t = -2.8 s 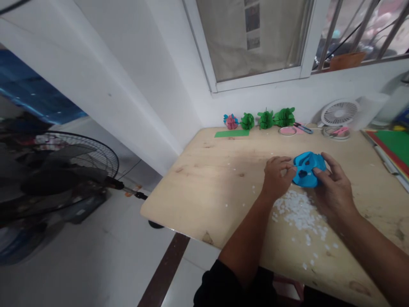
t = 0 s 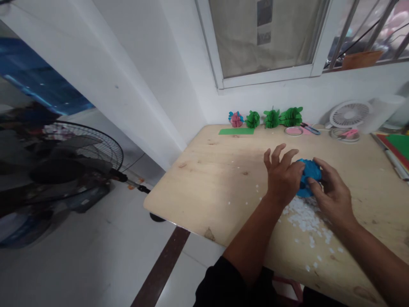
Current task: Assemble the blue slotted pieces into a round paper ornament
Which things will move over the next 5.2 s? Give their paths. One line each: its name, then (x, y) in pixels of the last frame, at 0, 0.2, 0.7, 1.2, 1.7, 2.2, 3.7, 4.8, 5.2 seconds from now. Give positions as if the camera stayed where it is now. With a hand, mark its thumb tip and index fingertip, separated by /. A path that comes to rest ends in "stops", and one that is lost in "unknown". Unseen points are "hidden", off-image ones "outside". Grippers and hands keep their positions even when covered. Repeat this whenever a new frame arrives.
blue slotted paper ornament: (309, 177) (309, 178) (309, 177) (313, 172) (321, 169) (320, 168) (323, 168) (317, 169) (318, 170)
left hand: (300, 166)/(304, 170) (300, 166)/(304, 170) (298, 166)/(302, 167) (301, 170)/(308, 174) (321, 182)/(320, 178) (319, 179)/(319, 179) (319, 186)/(318, 185) (322, 183)/(311, 179) (316, 174)/(309, 175)
right hand: (306, 180)/(313, 161) (306, 180)/(313, 160) (306, 178)/(313, 159) (314, 171)/(324, 156) (322, 169)/(335, 154) (320, 171)/(333, 156) (327, 168)/(336, 158) (322, 167)/(335, 155) (321, 167)/(335, 155)

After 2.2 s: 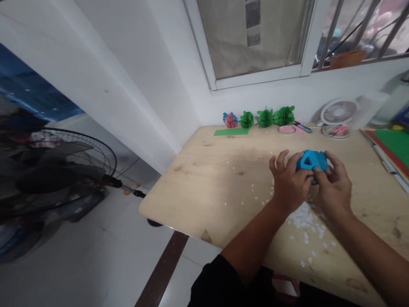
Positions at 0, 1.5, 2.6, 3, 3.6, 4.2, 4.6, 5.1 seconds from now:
left hand: (311, 176)/(311, 176) (311, 182)/(311, 181) (314, 180)/(303, 176) (308, 171)/(301, 172) (311, 182)/(303, 178) (311, 177)/(305, 175) (308, 175)/(305, 175) (303, 172)/(304, 173)

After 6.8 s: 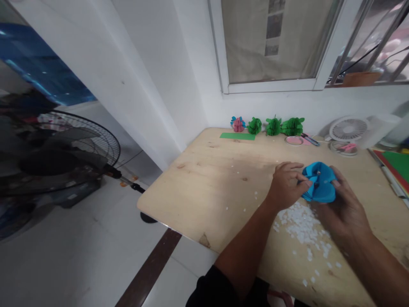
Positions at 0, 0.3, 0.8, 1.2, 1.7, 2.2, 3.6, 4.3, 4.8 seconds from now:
left hand: (311, 184)/(309, 185) (319, 187)/(313, 189) (324, 192)/(312, 187) (305, 183)/(313, 179) (316, 185)/(313, 183) (310, 184)/(315, 178) (319, 187)/(319, 187) (315, 186)/(316, 187) (316, 186)/(313, 193)
right hand: (330, 179)/(331, 168) (329, 180)/(330, 169) (330, 180)/(331, 169) (328, 180)/(330, 169) (327, 180)/(329, 169) (325, 180)/(329, 169) stops

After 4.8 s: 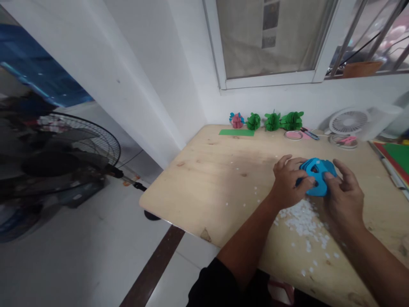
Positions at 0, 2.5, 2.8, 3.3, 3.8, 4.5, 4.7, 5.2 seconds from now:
blue slotted paper ornament: (317, 176) (308, 183) (313, 181) (321, 179) (319, 176) stops
left hand: (314, 180)/(311, 187) (302, 173)/(306, 175) (311, 182)/(312, 190) (321, 191)/(316, 188) (322, 194)/(311, 185) (313, 184)/(312, 185) (313, 182)/(312, 185) (310, 184)/(310, 185)
right hand: (322, 172)/(333, 161) (308, 180)/(320, 163) (315, 175)/(328, 161) (323, 172)/(336, 161) (324, 171)/(335, 159) (319, 174)/(334, 158) stops

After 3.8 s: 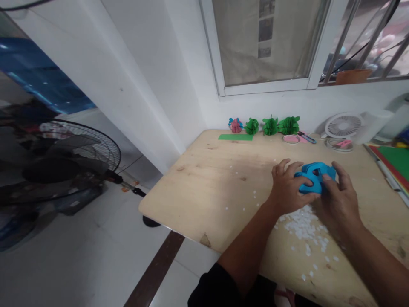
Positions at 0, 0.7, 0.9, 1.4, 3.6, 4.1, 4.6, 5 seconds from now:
blue slotted paper ornament: (316, 178) (316, 179) (315, 178) (315, 178) (305, 184) (303, 186) (302, 185) (309, 181)
left hand: (320, 197)/(309, 188) (311, 186)/(310, 188) (310, 185)/(310, 187) (307, 187)/(308, 188) (300, 173)/(300, 175) (297, 174)/(298, 177) (294, 173)/(295, 177) (299, 179)/(302, 183)

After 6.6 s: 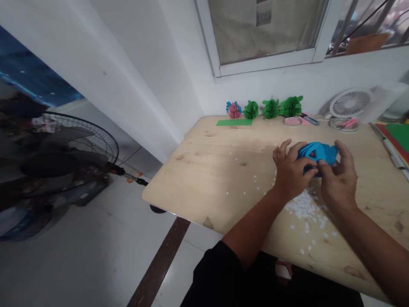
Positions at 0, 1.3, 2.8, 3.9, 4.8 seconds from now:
left hand: (317, 168)/(314, 167) (317, 167)/(312, 167) (315, 169)/(309, 168) (305, 163)/(308, 167) (309, 164)/(304, 165)
right hand: (315, 162)/(334, 143) (319, 160)/(337, 142) (324, 157)/(344, 142) (318, 159)/(336, 141) (315, 161)/(335, 142)

